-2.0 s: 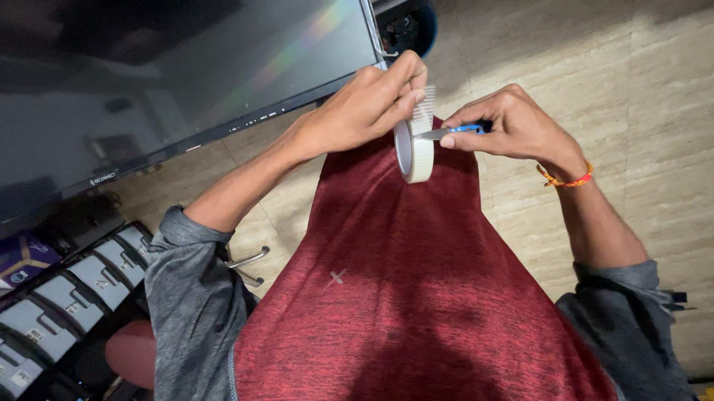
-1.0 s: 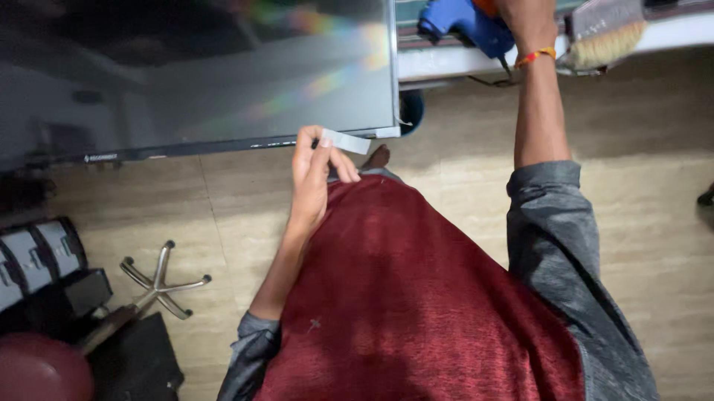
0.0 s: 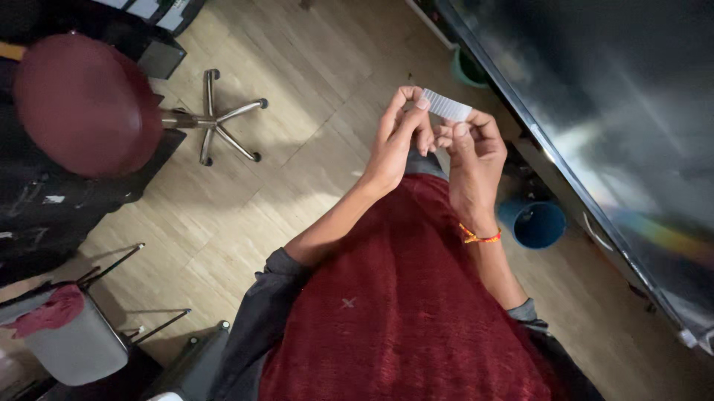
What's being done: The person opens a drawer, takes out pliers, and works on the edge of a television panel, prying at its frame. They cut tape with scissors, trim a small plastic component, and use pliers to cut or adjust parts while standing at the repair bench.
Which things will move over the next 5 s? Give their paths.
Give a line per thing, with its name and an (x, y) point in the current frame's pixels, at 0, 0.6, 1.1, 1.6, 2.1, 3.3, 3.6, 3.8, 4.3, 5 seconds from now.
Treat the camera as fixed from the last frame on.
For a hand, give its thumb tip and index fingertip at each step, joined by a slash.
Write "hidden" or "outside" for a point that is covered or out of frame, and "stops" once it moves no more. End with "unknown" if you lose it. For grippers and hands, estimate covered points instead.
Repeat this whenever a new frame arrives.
strip of striped translucent tape: (446, 107) outside outside outside outside outside outside outside outside outside
left hand: (423, 103)/(429, 102) outside outside outside outside outside outside (291, 0)/outside (297, 5)/outside (302, 12)/outside
right hand: (463, 124)/(462, 116) outside outside outside outside outside outside outside outside outside

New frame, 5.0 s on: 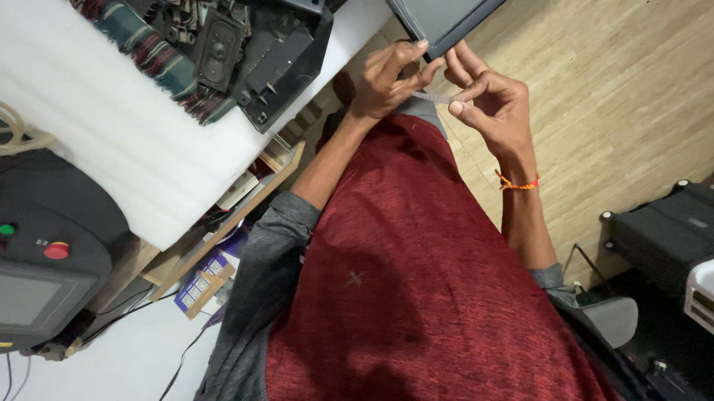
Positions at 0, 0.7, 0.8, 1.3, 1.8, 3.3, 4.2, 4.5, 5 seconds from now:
strip of striped translucent tape: (436, 98) (422, 99) (419, 98) (409, 99) (407, 98) (482, 47) (456, 37) (458, 46) (449, 55)
left hand: (437, 66)/(421, 46) (421, 68)/(416, 45) (408, 62)/(407, 42) (369, 42)/(360, 45) (414, 77)/(387, 16) (452, 52)/(436, 8) (453, 50)/(439, 4) (450, 53)/(440, 7) (450, 56)/(436, 11)
right hand: (451, 106)/(455, 100) (439, 109)/(446, 101) (436, 110)/(442, 102) (426, 110)/(430, 103) (424, 106)/(427, 95) (496, 48)/(504, 51) (461, 42)/outside (460, 51)/outside (469, 48)/outside

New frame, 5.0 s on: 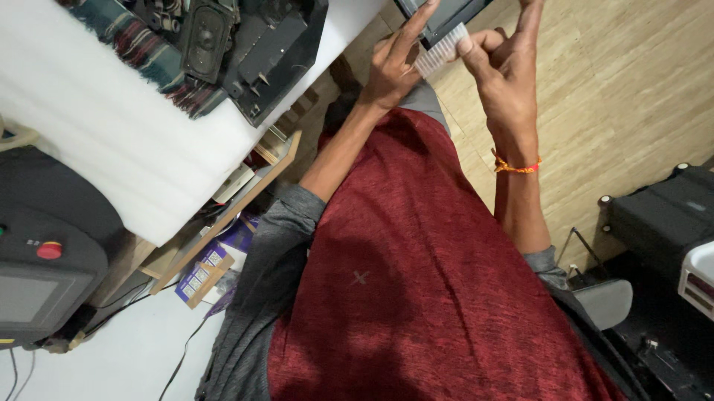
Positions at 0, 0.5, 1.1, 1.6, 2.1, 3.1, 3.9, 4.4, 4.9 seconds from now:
strip of striped translucent tape: (442, 50) (433, 55) (444, 61) (452, 64) (491, 30) (504, 2) (504, 2) (506, 1) outside
left hand: (443, 51)/(429, 5) (434, 65)/(422, 19) (438, 75)/(425, 27) (442, 73)/(429, 20) (466, 48)/outside (462, 20)/(478, 8) (462, 19)/(476, 10) (466, 16)/(477, 13) (463, 10)/(472, 4)
right hand: (462, 45)/outside (455, 47)/(513, 7) (448, 60)/(518, 13) (444, 70)/(529, 24) (488, 39)/outside (512, 17)/outside (500, 10)/outside (502, 7)/outside (505, 4)/outside

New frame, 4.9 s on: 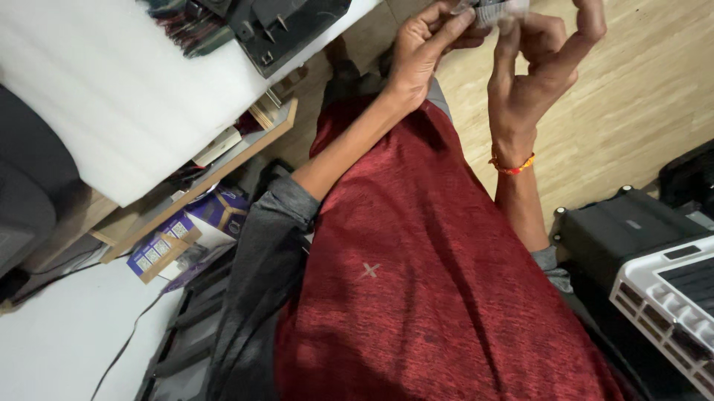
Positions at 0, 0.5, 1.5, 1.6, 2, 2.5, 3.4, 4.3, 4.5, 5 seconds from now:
strip of striped translucent tape: (500, 12) (463, 27) (462, 20) (460, 20) (455, 20) (451, 22) (458, 17) (447, 13) (445, 14) (447, 4)
left hand: (462, 19)/(471, 15) (437, 22)/(447, 20) (431, 19)/(441, 13) (430, 17)/(438, 15) (423, 20)/(431, 12) (419, 14)/(422, 15) outside outside outside outside
right hand: (505, 22)/(572, 1) (480, 32)/outside (504, 22)/(530, 3) (482, 28)/(503, 8) (458, 5)/(467, 13) (456, 10)/outside (454, 6)/outside (450, 2)/outside (451, 2)/outside (476, 11)/outside

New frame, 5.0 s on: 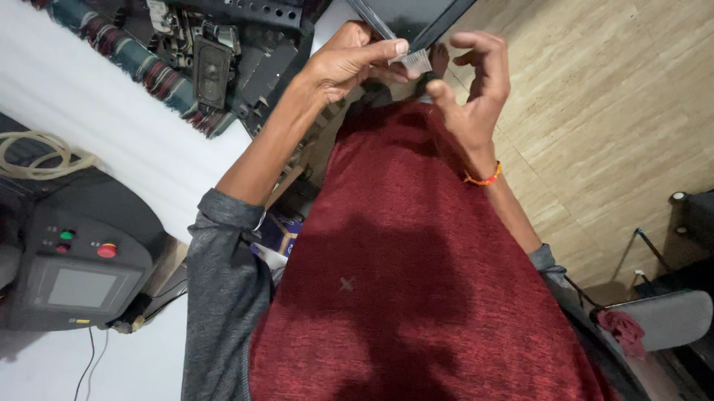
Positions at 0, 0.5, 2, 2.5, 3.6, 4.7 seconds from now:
strip of striped translucent tape: (415, 63) (434, 43) (447, 44) stops
left hand: (403, 48)/(409, 43) (412, 34)/(423, 39) (408, 45)/(390, 26) (413, 60)/(423, 46) (430, 54)/(425, 42) (431, 52)/(424, 42)
right hand: (431, 73)/(457, 41) (457, 33)/(463, 41) (469, 33)/(473, 39) stops

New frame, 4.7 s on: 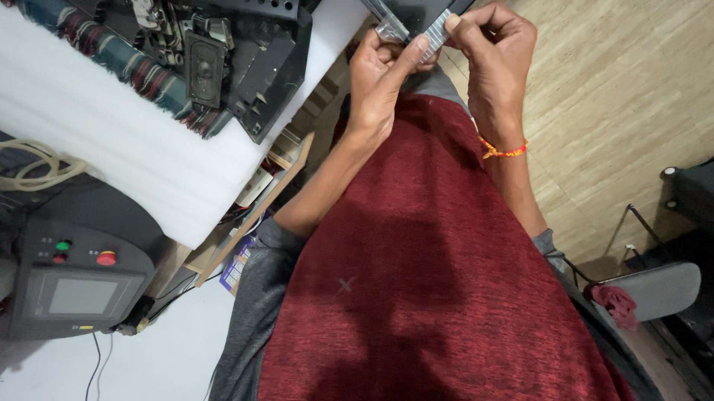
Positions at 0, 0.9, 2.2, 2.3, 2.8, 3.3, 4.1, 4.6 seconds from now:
strip of striped translucent tape: (435, 35) (444, 10) outside outside (456, 0) (454, 1) (445, 14) (445, 5)
left hand: (420, 41)/(413, 31) (436, 8)/(430, 4) (424, 18)/(428, 5) (423, 18)/(427, 7) (433, 18)/(429, 13) (423, 20)/(428, 10) (415, 30)/(419, 22) (418, 14)/(422, 8)
right hand: (455, 19)/(458, 28) outside/(463, 7) (493, 11)/outside (486, 3)/outside outside outside outside outside

